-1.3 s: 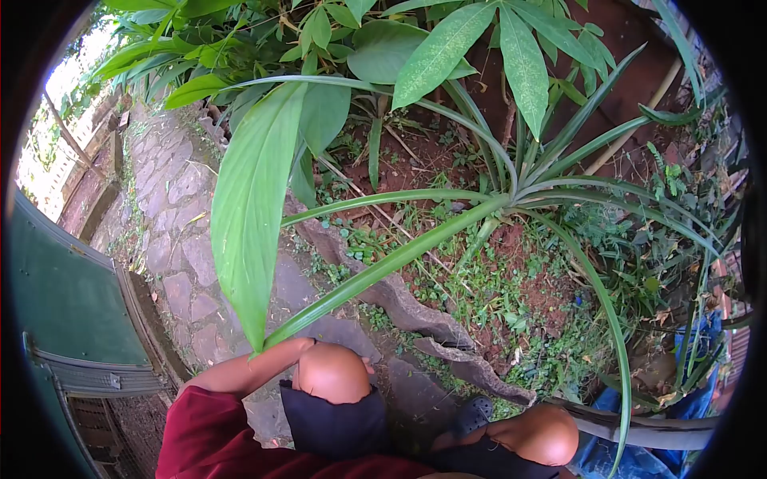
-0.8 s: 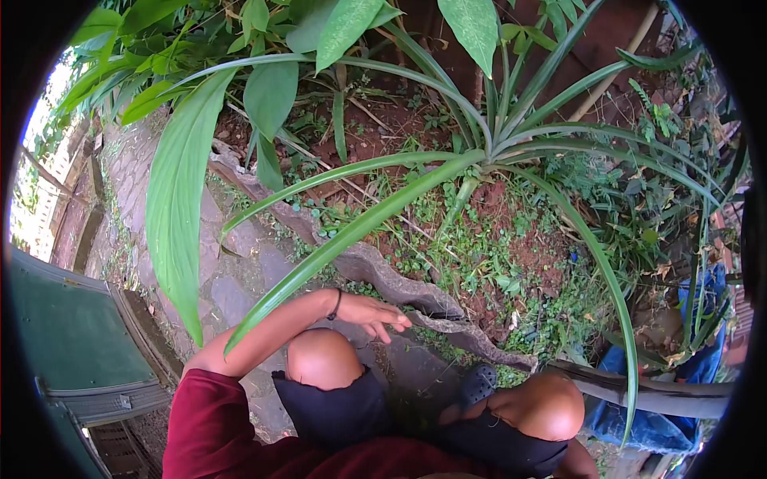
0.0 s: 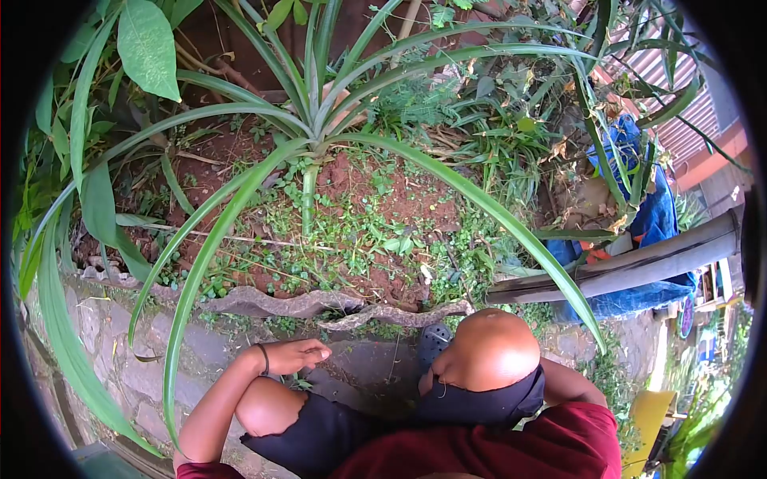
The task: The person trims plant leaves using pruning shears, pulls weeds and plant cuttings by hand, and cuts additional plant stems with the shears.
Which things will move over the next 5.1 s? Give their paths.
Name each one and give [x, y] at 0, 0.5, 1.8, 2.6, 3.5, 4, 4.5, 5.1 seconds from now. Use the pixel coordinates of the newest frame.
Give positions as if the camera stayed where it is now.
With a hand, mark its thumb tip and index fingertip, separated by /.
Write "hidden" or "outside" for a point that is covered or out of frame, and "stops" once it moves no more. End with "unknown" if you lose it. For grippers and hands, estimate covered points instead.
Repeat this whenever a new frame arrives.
red-handled pruning shears: hidden [511, 306] [489, 267] [490, 241] [463, 230] [484, 255] [481, 251] [418, 275]
bunch of feathery-leaved weed stems: [413, 105] [413, 105] [455, 96] [342, 282] [334, 288] [446, 239] [469, 176] [293, 240]
left hand: [328, 356]/[330, 354] [336, 361]/[348, 356] [441, 90]/[450, 88] [290, 259]/[296, 272] [313, 284]/[316, 302] [455, 198]/[466, 213] [475, 180]/[481, 186] [283, 236]/[300, 236]
right hand: [448, 382]/[455, 370] [510, 333]/[492, 317] [484, 287]/[474, 284] [483, 239]/[469, 244] [453, 222]/[455, 233] [475, 257]/[478, 256] [471, 258]/[477, 259] [410, 291]/[410, 281]

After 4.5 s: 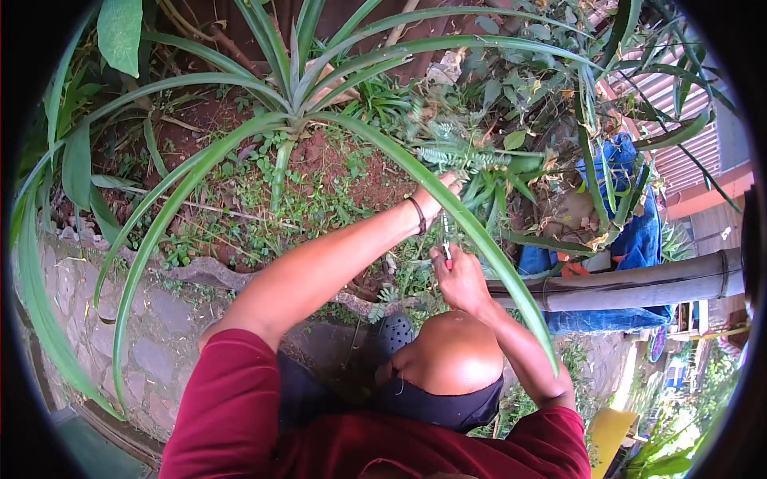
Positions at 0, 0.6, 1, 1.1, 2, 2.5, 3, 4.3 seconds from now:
red-handled pruning shears: [447, 248] [376, 265] [372, 265] [397, 258] [442, 270] [439, 254] [492, 313] hidden
bunch of feathery-leaved weed stems: [446, 170] [249, 218] [343, 209] [368, 199] [445, 202] [420, 192] [482, 258] hidden
left hand: [452, 174]/[458, 181] [245, 211]/[262, 212] [346, 195]/[363, 200] [369, 177]/[385, 185] [449, 208]/[447, 218] [435, 188]/[427, 189] [380, 152]/[391, 151] [406, 194]/[396, 189]
right hand: [435, 254]/[442, 256] [365, 281]/[368, 270] [347, 291]/[364, 266] [361, 275]/[380, 254] [429, 270]/[429, 280] [421, 252]/[420, 260] [475, 316]/[481, 319] [506, 414]/[505, 397]

